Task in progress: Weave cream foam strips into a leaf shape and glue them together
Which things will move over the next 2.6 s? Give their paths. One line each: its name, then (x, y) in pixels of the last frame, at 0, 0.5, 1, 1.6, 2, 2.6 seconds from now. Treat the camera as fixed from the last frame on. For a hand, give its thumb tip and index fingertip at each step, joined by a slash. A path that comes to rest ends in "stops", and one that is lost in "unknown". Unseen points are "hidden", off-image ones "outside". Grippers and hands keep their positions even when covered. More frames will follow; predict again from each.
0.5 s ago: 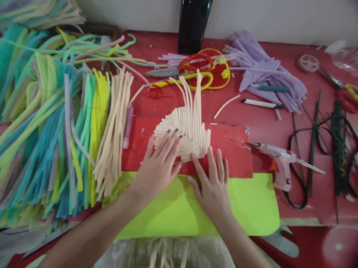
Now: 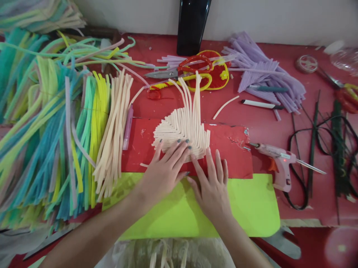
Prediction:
left hand: (186, 170)/(190, 150) (188, 168)/(185, 145) (184, 165)/(184, 144) (184, 166)/(184, 144) (191, 177)/(188, 150) (191, 182)/(186, 156)

